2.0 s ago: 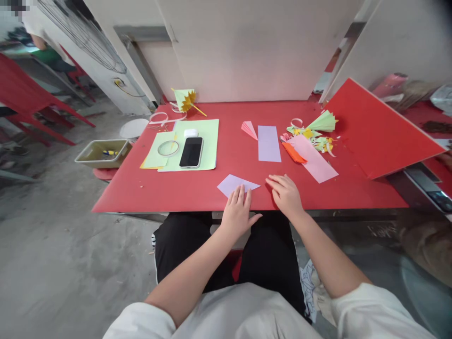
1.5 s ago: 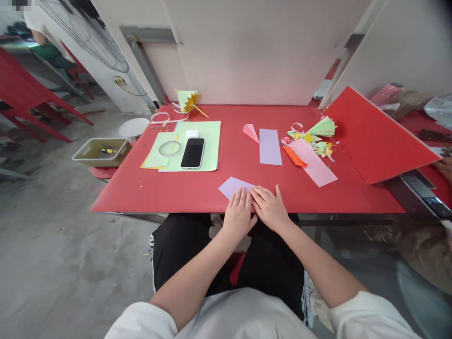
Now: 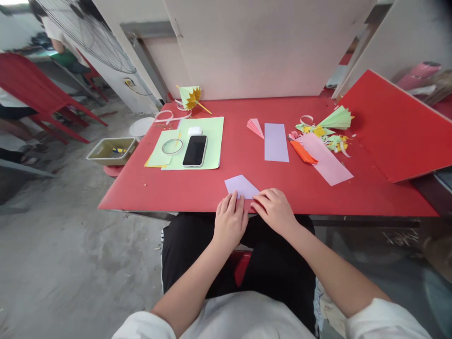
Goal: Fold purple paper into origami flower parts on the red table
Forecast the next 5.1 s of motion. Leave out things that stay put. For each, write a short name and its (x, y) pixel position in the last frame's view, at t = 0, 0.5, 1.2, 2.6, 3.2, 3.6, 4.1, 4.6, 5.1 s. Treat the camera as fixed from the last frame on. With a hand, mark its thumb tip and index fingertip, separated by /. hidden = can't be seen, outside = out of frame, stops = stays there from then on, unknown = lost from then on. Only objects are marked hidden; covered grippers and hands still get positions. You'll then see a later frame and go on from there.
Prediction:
folded purple origami paper: (242, 187) (247, 186) (254, 193) (249, 196) (254, 195) (249, 198) (245, 196) (243, 198) (250, 202)
left hand: (245, 211)/(244, 196) (244, 201)/(243, 189) (248, 206)/(248, 196) (246, 214)/(244, 197) (243, 214)/(244, 197) (241, 215)/(245, 196) (232, 221)/(235, 204) (238, 214)/(239, 201) (234, 210)/(231, 197)
right hand: (253, 203)/(253, 195) (251, 203)/(255, 207) (257, 200)/(254, 196) (258, 199)/(252, 189) (260, 185)/(255, 176) (251, 195)/(244, 192) (254, 199)/(239, 192) (250, 197)/(242, 190) (247, 196)/(251, 191)

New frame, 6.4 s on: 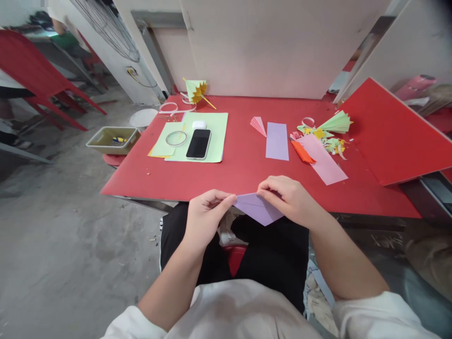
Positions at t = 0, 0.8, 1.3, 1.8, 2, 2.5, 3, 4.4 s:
folded purple origami paper: (258, 207) (260, 203) (259, 211) (260, 212) (258, 212) (259, 206) (250, 183) (242, 187)
left hand: (235, 197)/(234, 201) (235, 200)/(236, 203) (241, 203)/(243, 205) (245, 206)/(247, 208) (243, 206)/(244, 207) (237, 207)/(239, 193) (237, 197)/(232, 185) (241, 199)/(240, 192)
right hand: (261, 192)/(262, 197) (279, 180)/(277, 175) (261, 195)/(262, 200) (257, 199)/(257, 198) (256, 199)/(257, 205) (268, 191)/(266, 197) (269, 193)/(271, 178) (256, 200)/(259, 192)

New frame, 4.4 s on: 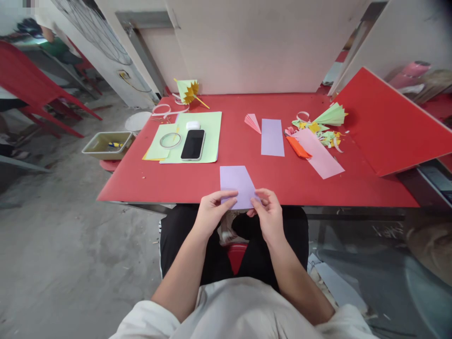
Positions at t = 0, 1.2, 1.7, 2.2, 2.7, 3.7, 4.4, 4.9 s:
folded purple origami paper: (237, 186) (235, 190) (239, 196) (248, 192) (249, 189) (249, 190) (245, 192) (245, 192)
left hand: (236, 198)/(235, 192) (242, 205)/(242, 199) (240, 207)/(245, 200) (236, 205)/(225, 175) (240, 208)/(233, 182) (238, 198)/(238, 179) (231, 193)/(233, 193) (227, 196)/(235, 196)
right hand: (252, 199)/(255, 190) (253, 203)/(253, 199) (260, 203)/(258, 190) (262, 203)/(261, 205) (262, 201)/(262, 201) (260, 203)/(260, 201) (257, 203)/(257, 203) (257, 203)/(256, 203)

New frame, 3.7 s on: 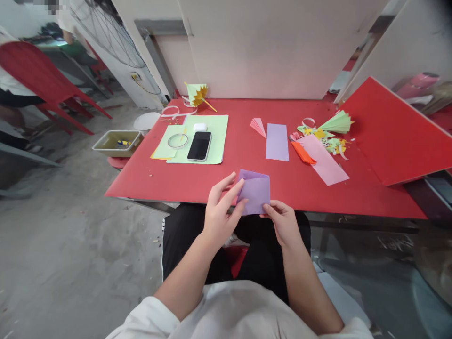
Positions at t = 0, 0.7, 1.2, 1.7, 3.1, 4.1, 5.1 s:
folded purple origami paper: (254, 192) (250, 194) (249, 194) (249, 195) (246, 192) (245, 192) (244, 186)
left hand: (242, 200)/(244, 181) (236, 194)/(239, 194) (231, 197)/(240, 198) (235, 198)/(229, 184) (243, 211)/(244, 197) (249, 213)/(253, 202) (252, 201)/(221, 178)
right hand: (264, 205)/(263, 203) (260, 206)/(260, 206) (261, 206)/(260, 206) (261, 206)/(260, 205) (258, 215)/(261, 196) (257, 213)/(260, 195) (264, 202)/(263, 191)

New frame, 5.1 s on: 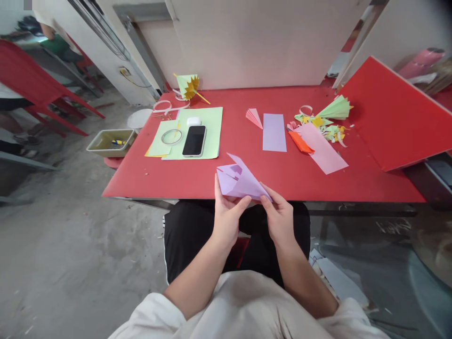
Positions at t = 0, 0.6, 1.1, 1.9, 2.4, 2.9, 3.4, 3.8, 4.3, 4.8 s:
folded purple origami paper: (240, 180) (240, 183) (241, 191) (243, 200) (246, 207) (246, 211) (248, 215) (248, 217) (249, 217) (244, 210)
left hand: (249, 195)/(216, 173) (244, 206)/(212, 165) (231, 204)/(226, 194) (238, 205)/(235, 203) (245, 208)/(242, 185) (245, 210)/(244, 203) (254, 215)/(250, 217) (256, 217)/(251, 221) (258, 213)/(253, 218) (241, 206)/(242, 209)
right hand: (261, 195)/(260, 184) (264, 202)/(259, 189) (269, 206)/(261, 196) (266, 205)/(263, 206) (263, 204)/(264, 194) (271, 203)/(269, 191) (267, 208)/(266, 191) (269, 202)/(268, 188) (259, 207)/(254, 198) (261, 207)/(257, 207)

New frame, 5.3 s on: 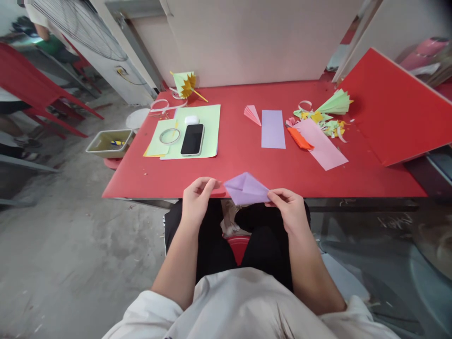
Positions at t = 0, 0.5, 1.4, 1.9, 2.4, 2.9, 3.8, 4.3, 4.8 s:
folded purple origami paper: (246, 189) (236, 185) (242, 185) (236, 182) (240, 186) (250, 180) (246, 170) stops
left hand: (217, 182)/(218, 181) (245, 190)/(247, 188) (253, 195)/(252, 194) (246, 190)/(246, 191) (242, 187)/(241, 186) (250, 191)/(222, 169) (253, 191)/(252, 182) stops
right hand: (268, 193)/(267, 194) (254, 198)/(255, 184) (257, 195)/(257, 194) (246, 202)/(253, 183) (249, 198)/(250, 203) (261, 179)/(261, 185) (254, 177)/(254, 171) (257, 186)/(252, 185) (257, 170)/(255, 168)

